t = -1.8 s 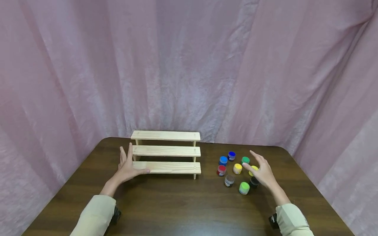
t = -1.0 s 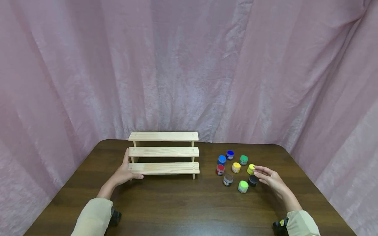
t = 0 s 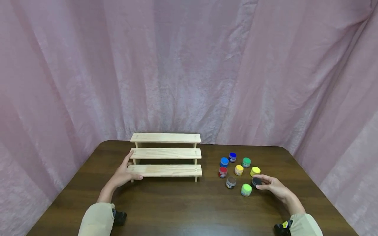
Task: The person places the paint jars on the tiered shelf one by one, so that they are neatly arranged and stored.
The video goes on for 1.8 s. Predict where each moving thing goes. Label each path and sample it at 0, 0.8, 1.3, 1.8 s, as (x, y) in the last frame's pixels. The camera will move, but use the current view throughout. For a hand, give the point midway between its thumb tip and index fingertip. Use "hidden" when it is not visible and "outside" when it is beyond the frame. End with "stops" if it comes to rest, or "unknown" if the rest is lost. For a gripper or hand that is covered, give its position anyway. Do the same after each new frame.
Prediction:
black paint jar: (256, 183) (257, 176) (244, 162) (233, 152)
right hand: (252, 181) (253, 174) (240, 159) (230, 148)

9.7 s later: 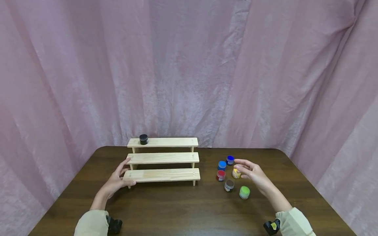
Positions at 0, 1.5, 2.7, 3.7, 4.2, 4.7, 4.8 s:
right hand: (233, 163) (240, 179) (239, 187) (238, 190) (240, 186) (241, 182) (241, 181)

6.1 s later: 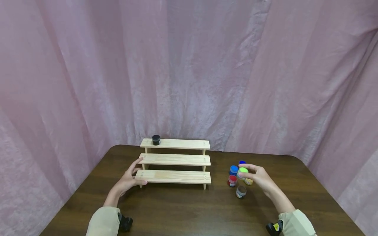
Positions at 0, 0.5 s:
lime green paint jar: (243, 173) (233, 163)
right hand: (236, 169) (227, 159)

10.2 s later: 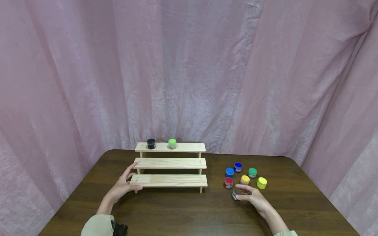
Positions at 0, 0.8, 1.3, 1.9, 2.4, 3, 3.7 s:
brown paint jar: (237, 193) (237, 193) (239, 189) (239, 179) (233, 169) (227, 161) (211, 146)
right hand: (234, 190) (235, 190) (236, 184) (236, 176) (231, 166) (224, 157) (208, 143)

